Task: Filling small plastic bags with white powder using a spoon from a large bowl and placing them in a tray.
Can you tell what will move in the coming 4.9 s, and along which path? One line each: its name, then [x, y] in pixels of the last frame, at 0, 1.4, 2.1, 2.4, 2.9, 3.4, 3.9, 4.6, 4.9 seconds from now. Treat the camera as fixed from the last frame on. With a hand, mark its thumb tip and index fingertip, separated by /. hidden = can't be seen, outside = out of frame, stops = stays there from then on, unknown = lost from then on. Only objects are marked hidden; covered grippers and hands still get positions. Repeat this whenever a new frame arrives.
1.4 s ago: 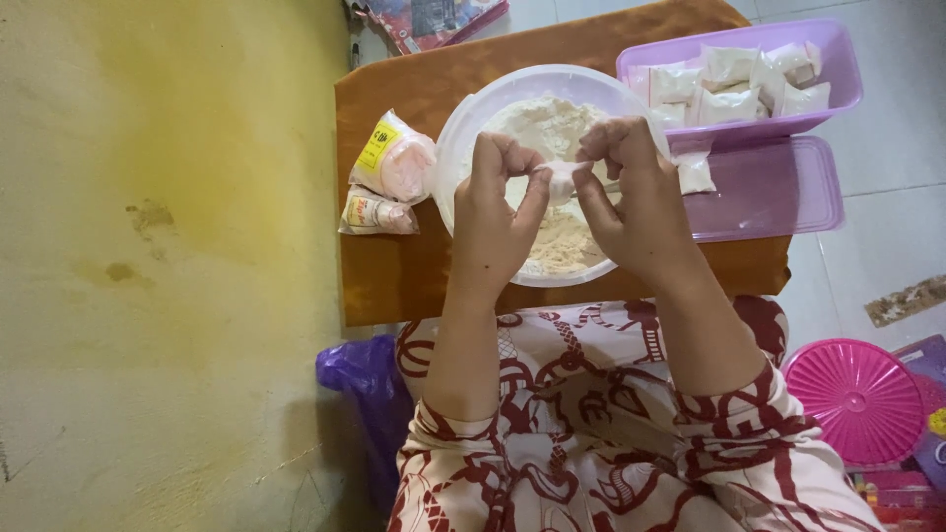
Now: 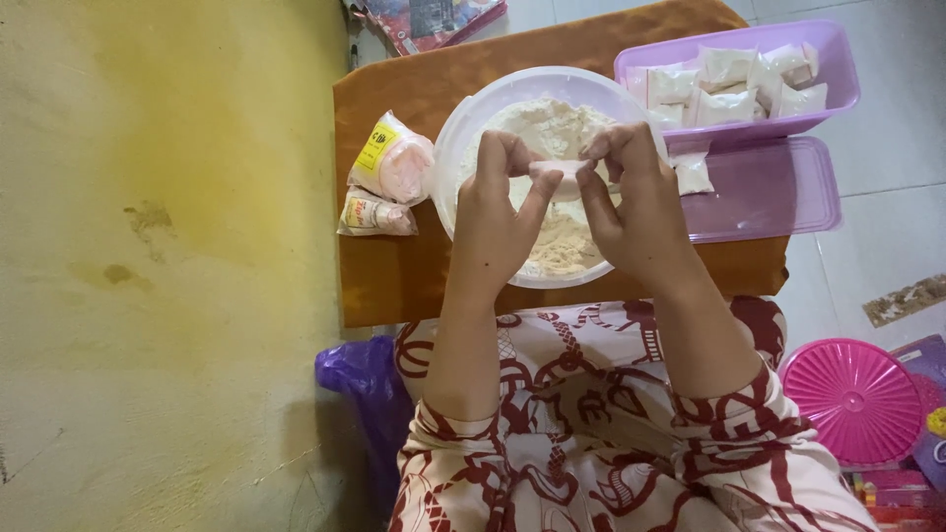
left hand: [554, 172]/[526, 164] [547, 178]/[525, 168] [544, 173]/[519, 163] [551, 180]/[529, 171] [547, 175]/[520, 187] [518, 160]/[493, 184] [539, 166]/[513, 175] [545, 174]/[519, 177] [546, 173]/[521, 177]
right hand: [591, 167]/[591, 157] [576, 175]/[586, 155] [579, 170]/[597, 156] [572, 174]/[582, 161] [573, 172]/[579, 168] [581, 167]/[589, 164] [588, 161]/[595, 157] [574, 166]/[581, 151] [580, 165]/[583, 152]

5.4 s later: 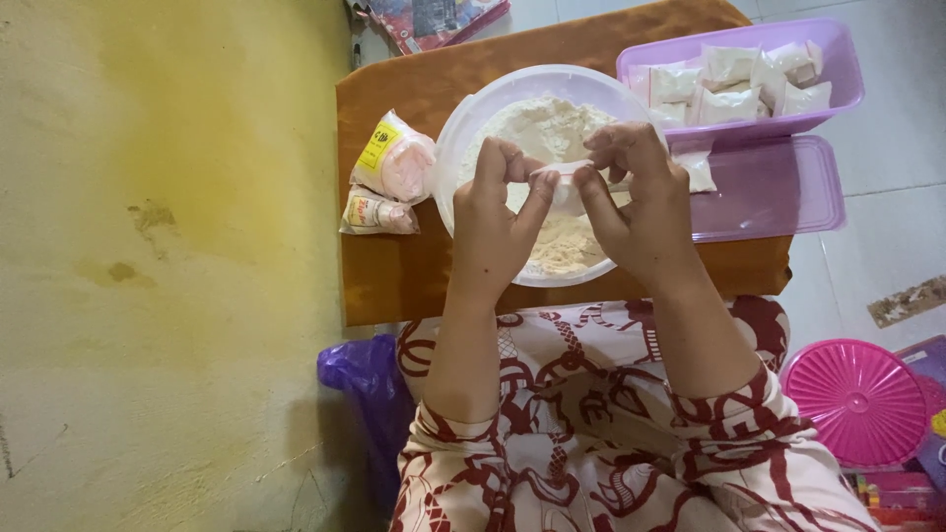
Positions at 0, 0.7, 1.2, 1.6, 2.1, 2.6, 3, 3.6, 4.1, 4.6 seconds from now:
left hand: [549, 173]/[522, 181] [558, 174]/[526, 177] [552, 183]/[524, 181] [548, 175]/[516, 180] [536, 168]/[510, 176] [530, 165]/[507, 175] [533, 169]/[511, 178] [543, 171]/[519, 177] [552, 178]/[530, 178] [551, 182]/[530, 183]

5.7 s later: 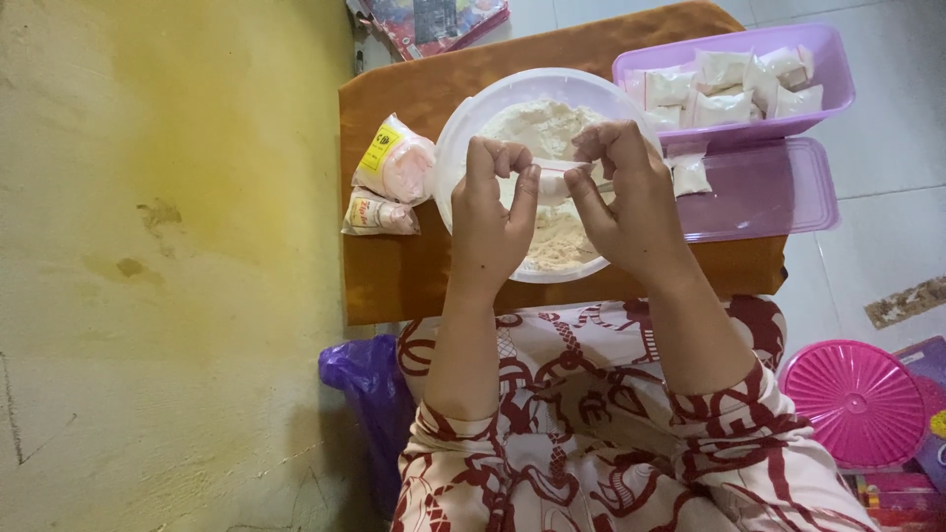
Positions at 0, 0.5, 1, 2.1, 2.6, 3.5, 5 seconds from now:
small zip bag of white powder: [551, 179] [551, 178] [550, 179] [547, 178] [544, 179] [543, 185] [750, 154]
left hand: [530, 166]/[509, 182] [526, 168]/[508, 182] [526, 167]/[508, 181] [525, 167]/[506, 181] [524, 167]/[507, 180] [517, 171]/[500, 188] [517, 166]/[490, 164]
right hand: [577, 168]/[581, 148] [575, 167]/[576, 147] [572, 165]/[563, 165] [561, 167]/[569, 174] [561, 168]/[569, 174] [558, 181]/[566, 173] [782, 145]/[785, 146]

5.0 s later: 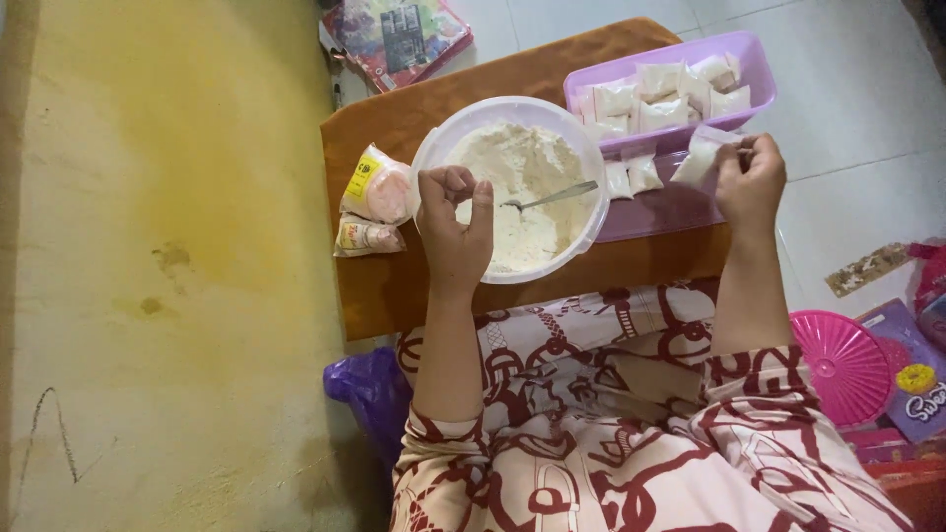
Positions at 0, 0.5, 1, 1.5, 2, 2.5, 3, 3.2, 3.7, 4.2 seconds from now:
small zip bag of white powder: [701, 157] [664, 168] [667, 170] stops
left hand: [487, 188]/[462, 189] [481, 183]/[461, 189] [490, 185]/[468, 191] [490, 186]/[467, 196] [486, 184]/[465, 196] [485, 184]/[466, 195] [483, 183]/[469, 194] [487, 182]/[471, 194] [473, 176]/[454, 189] [458, 173]/[431, 185]
right hand: [728, 146]/[731, 147] [677, 163]/[697, 144] [600, 152]/[625, 143] [540, 191]/[545, 182] [540, 188]/[545, 179] stops

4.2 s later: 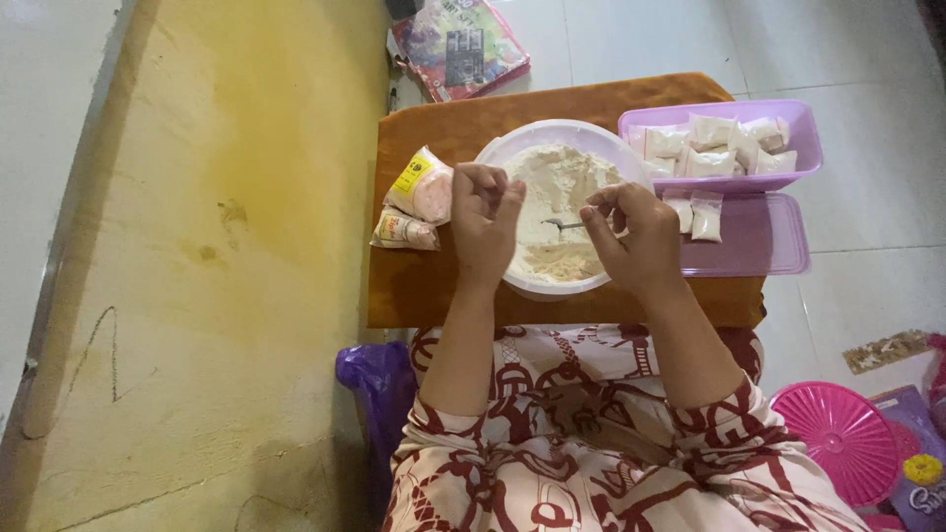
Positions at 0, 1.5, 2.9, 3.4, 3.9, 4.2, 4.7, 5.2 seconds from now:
small empty clear zip bag: hidden hidden [429, 183] [555, 227] [552, 239] [565, 222] [572, 226] [564, 228]
large pack of bags with yellow label: [423, 186] [423, 186] [442, 208] [435, 200] stops
small pack of bags with printed label: [404, 232] [380, 224] [375, 233] [400, 236] stops
left hand: [516, 183]/[489, 189] [453, 223]/[435, 211] [407, 188]/[413, 196] [546, 198]/[537, 197] [567, 213]/[555, 202] [557, 201]/[551, 193] [560, 205]/[556, 200] [564, 210]/[560, 204]
right hand: [590, 206]/[595, 206] [589, 198]/[594, 199] [589, 215]/[600, 210] [607, 203]/[605, 181] [571, 221]/[581, 209] [595, 206]/[605, 191] [601, 207]/[602, 197] [588, 210]/[583, 202]

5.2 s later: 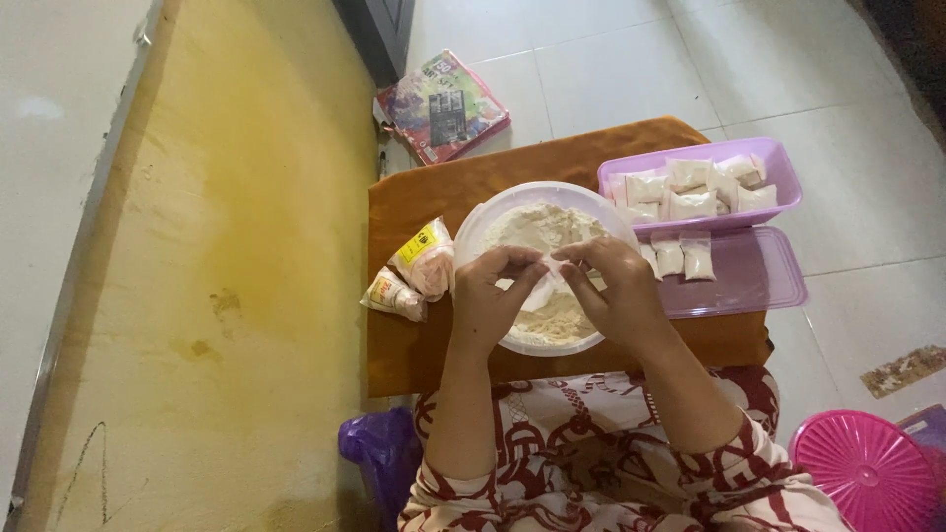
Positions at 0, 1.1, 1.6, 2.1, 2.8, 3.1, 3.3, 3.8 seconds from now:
small empty clear zip bag: [544, 282] [541, 271] [534, 269] [536, 270] [541, 274] [541, 272] [539, 269] [516, 266]
left hand: [542, 265]/[538, 260] [535, 259]/[521, 255] [566, 286]/[541, 235] [564, 291]/[533, 242] [554, 292]/[536, 252] [553, 291]/[533, 253] [560, 285]/[532, 252] [544, 272]/[510, 263]
right hand: [566, 263]/[560, 256] [555, 269]/[561, 274] [555, 277]/[544, 275] [543, 296]/[547, 272] [542, 303]/[554, 280] [541, 291]/[553, 273] [541, 290]/[552, 269] [578, 280]/[582, 259]

